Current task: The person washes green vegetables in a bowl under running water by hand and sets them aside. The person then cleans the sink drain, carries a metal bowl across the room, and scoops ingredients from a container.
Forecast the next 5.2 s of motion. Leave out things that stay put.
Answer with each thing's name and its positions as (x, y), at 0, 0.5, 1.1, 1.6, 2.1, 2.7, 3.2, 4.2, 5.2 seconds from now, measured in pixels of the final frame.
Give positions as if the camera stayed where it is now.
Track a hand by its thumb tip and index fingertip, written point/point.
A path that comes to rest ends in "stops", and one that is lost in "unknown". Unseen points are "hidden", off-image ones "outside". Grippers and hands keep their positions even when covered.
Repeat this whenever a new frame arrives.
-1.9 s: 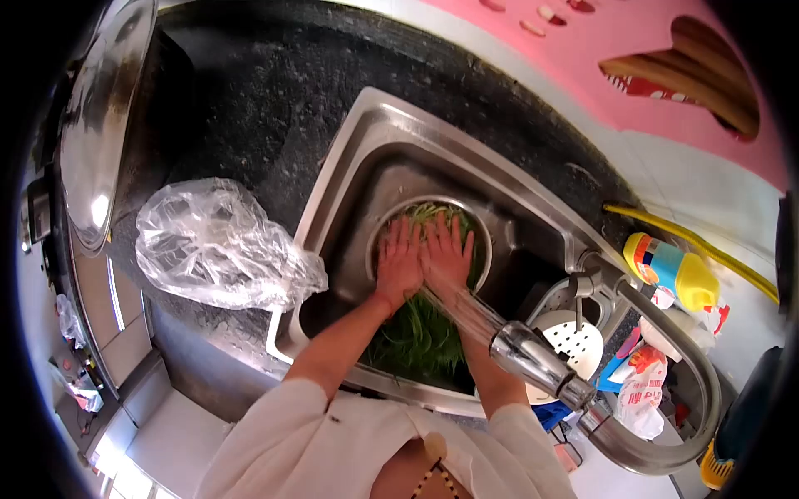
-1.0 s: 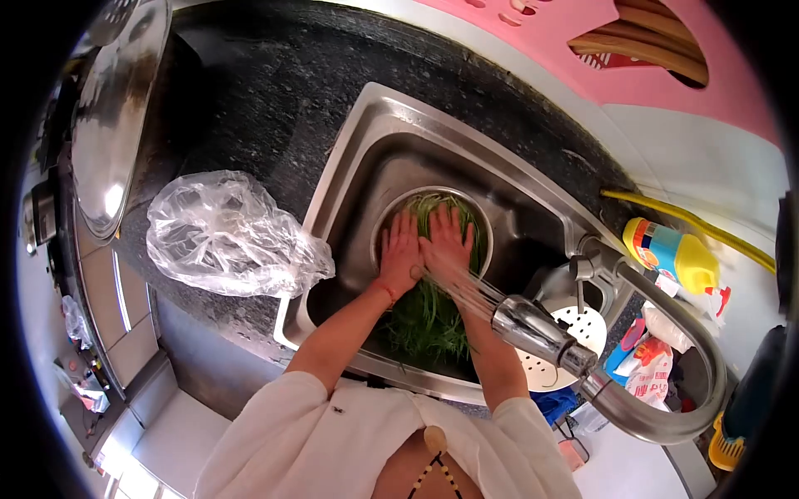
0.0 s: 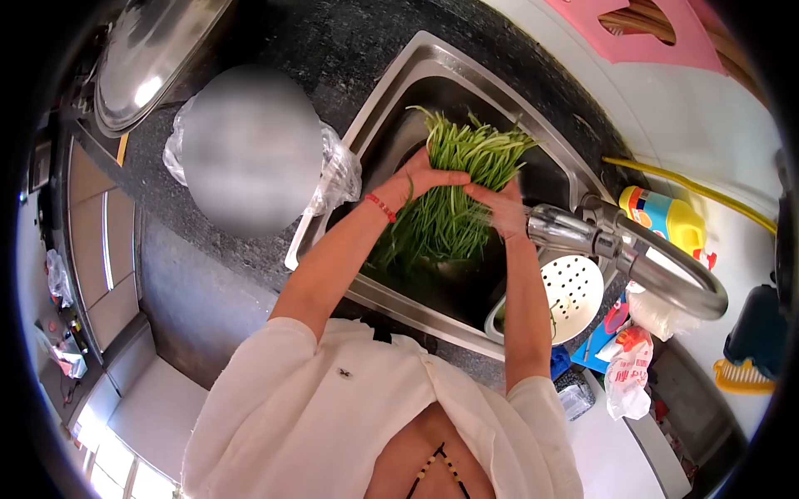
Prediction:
bunch of green chives: (449, 193) (504, 173) (455, 210) (464, 203) (475, 202) (454, 207) (456, 209) (493, 289) (467, 241)
left hand: (468, 179)/(466, 147) (508, 201)/(514, 141) (444, 207)/(451, 201) (465, 214)/(469, 187) (470, 219)/(471, 179) (445, 238)/(448, 203) (446, 233)/(450, 198) (481, 309)/(493, 281) (457, 252)/(469, 219)
right hand: (467, 185)/(484, 150) (525, 196)/(540, 159) (481, 212)/(474, 197) (476, 211)/(480, 193) (477, 210)/(495, 190) (455, 231)/(464, 210) (469, 222)/(471, 207) (506, 287)/(516, 288) (502, 235)/(486, 227)

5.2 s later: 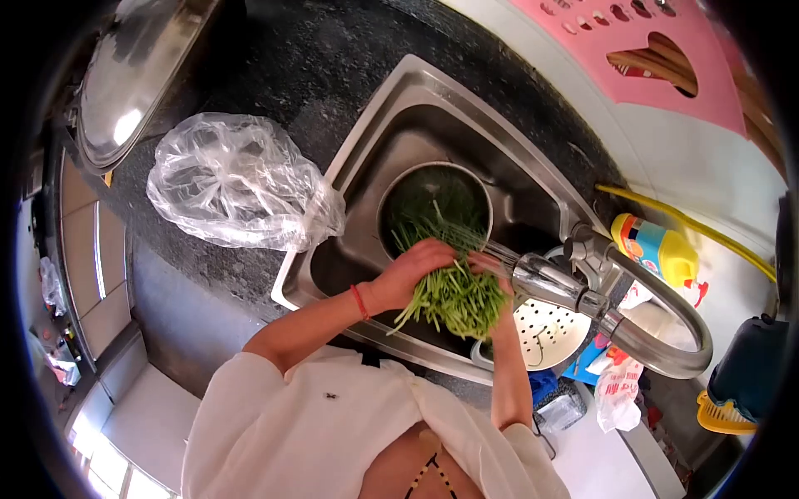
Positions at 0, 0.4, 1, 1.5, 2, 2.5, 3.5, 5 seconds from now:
bunch of green chives: (452, 281) (440, 236) (436, 204) stops
left hand: (441, 291)/(454, 259) (438, 243)/(432, 211) (432, 201)/(421, 202) (424, 199)/(412, 193) (415, 204)/(406, 197) (423, 200)/(404, 195) (416, 200)/(403, 197) (418, 205)/(401, 195)
right hand: (487, 275)/(471, 266) (443, 246)/(455, 213) (433, 201)/(456, 187) (433, 204)/(457, 188) (452, 209)/(476, 200) (434, 199)/(475, 193) (433, 206)/(465, 200) (424, 210)/(464, 199)

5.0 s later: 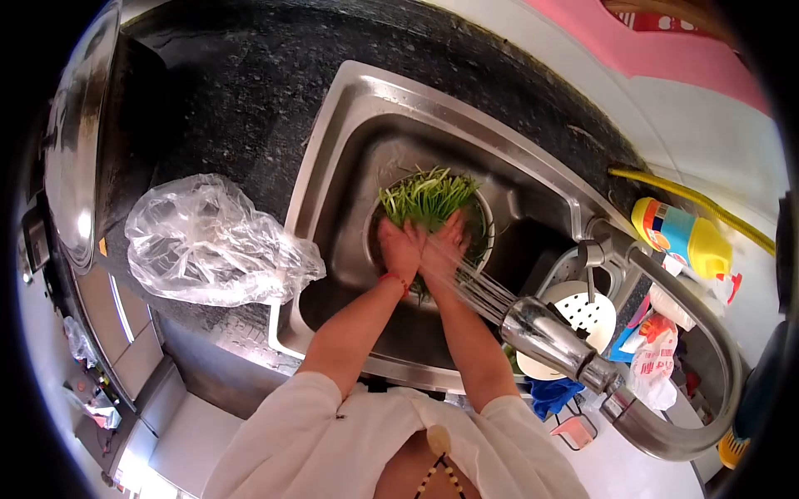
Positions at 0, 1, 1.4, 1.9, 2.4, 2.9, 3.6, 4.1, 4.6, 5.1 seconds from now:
bunch of green chives: (427, 215) (430, 228) (467, 253) (427, 248) (428, 239) (429, 249) (424, 247) (426, 249) (426, 246) (457, 270)
left hand: (409, 220)/(390, 212) (418, 216)/(410, 208) (444, 296)/(426, 232) (410, 231)/(398, 230) (415, 233)/(392, 228) (421, 234)/(412, 204) (417, 237)/(411, 208) (415, 236)/(406, 208) (409, 218)/(405, 217) (456, 264)/(456, 240)
right hand: (417, 225)/(459, 206) (427, 223)/(451, 205) (458, 290)/(470, 255) (435, 240)/(465, 231) (432, 228)/(462, 208) (422, 226)/(425, 196) (418, 229)/(420, 199) (421, 233)/(422, 204) (429, 211)/(452, 208) (465, 254)/(471, 246)

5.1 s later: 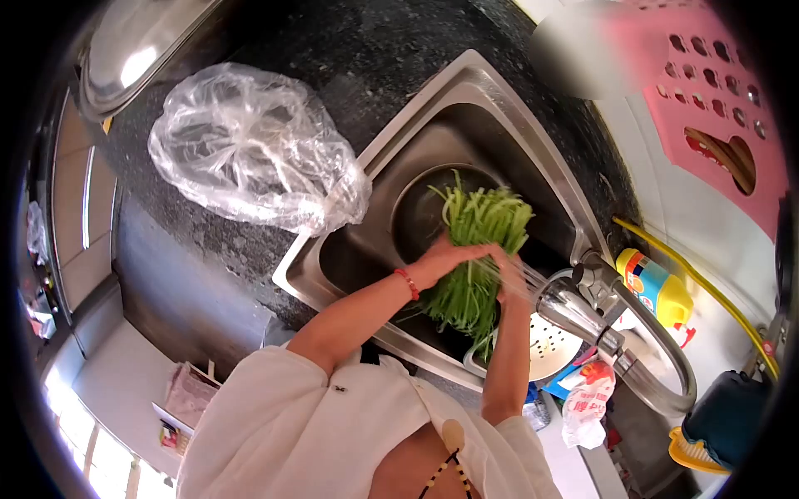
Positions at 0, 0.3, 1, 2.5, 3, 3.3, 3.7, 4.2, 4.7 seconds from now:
bunch of green chives: (477, 256) (495, 288) (446, 257) (457, 301) (471, 315) (441, 290) (444, 295) (458, 308) (453, 311)
round metal bowl: (448, 216) (448, 216) (448, 216) (448, 216) (448, 216) (448, 216) (448, 216) (447, 216) (496, 257)
left hand: (486, 249)/(483, 230) (508, 289)/(507, 256) (407, 206)/(426, 203) (437, 238)/(479, 232) (454, 257)/(492, 250) (447, 234)/(463, 219) (443, 236)/(464, 230) (451, 235)/(477, 246) (453, 222)/(484, 243)
right hand: (489, 243)/(490, 240) (520, 280)/(519, 265) (434, 248)/(482, 230) (419, 221)/(418, 216) (488, 233)/(495, 212) (488, 268)/(480, 253) (445, 276)/(439, 265) (447, 252)/(442, 249) (485, 295)/(508, 290)

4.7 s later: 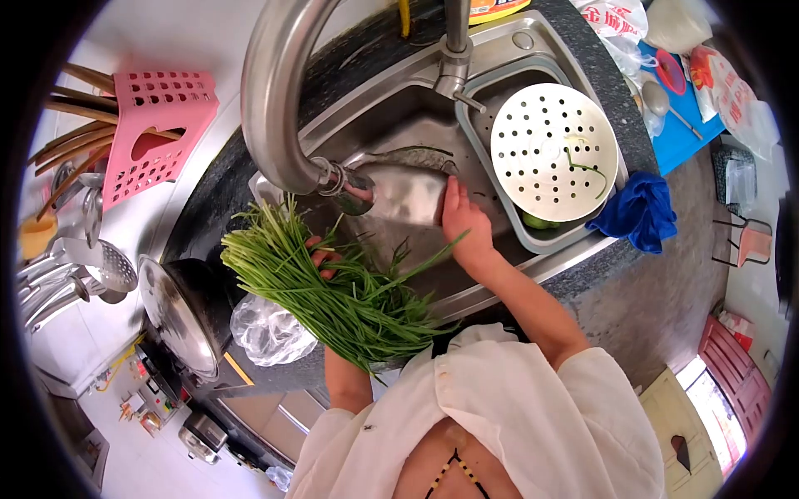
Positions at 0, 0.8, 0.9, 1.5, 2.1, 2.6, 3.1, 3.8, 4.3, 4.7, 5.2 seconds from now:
bunch of green chives: (325, 289) (358, 267) (379, 257) (412, 218) (402, 233) stops
left hand: (290, 259)/(307, 242) (323, 231)/(341, 211) (338, 215)/(353, 201) (377, 194)/(388, 195) (367, 211)/(361, 203) (359, 214)/(352, 205) (361, 216)/(359, 208) (370, 228)/(370, 216) (364, 228)/(359, 213) (367, 231)/(359, 221) (372, 221)/(376, 224)
right hand: (451, 205)/(456, 179) (447, 212)/(457, 214) (449, 203)/(461, 199) (427, 206)/(453, 196) (443, 185)/(441, 177) (450, 194)/(450, 186) (446, 199)/(444, 192) (400, 228)/(393, 220) (343, 480)/(352, 480) (307, 485)/outside (303, 442)/(303, 492)

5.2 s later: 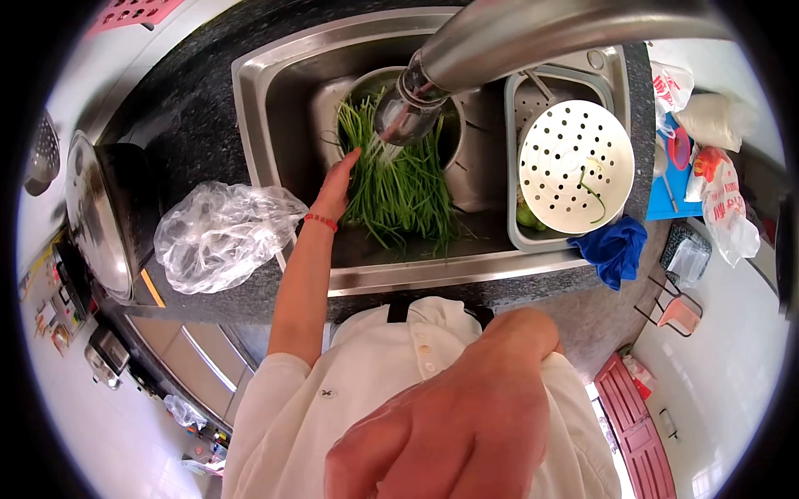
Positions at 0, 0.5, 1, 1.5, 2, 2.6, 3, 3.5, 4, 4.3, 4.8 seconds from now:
bunch of green chives: (397, 181) (381, 174) (379, 180) (365, 166) (359, 158) (342, 155) (364, 153) (325, 168) stops
left hand: (355, 153)/(352, 157) (358, 146)/(370, 153) (372, 156)/(386, 164) (348, 119)/(369, 125) (338, 123)/(357, 122) (318, 149)/(346, 134) (332, 152)/(359, 135) (335, 150)/(361, 134) (331, 151)/(356, 134) (337, 150)/(362, 134) (338, 151)/(363, 134)
right hand: outside (403, 185)/(400, 164) (396, 164)/(434, 150) (387, 100)/(391, 108) (387, 94)/(395, 98) (390, 92)/(393, 103) (439, 115)/(417, 101) (371, 141)/(365, 133) (363, 153)/(364, 144) (370, 151)/(370, 145) (364, 157)/(364, 147)

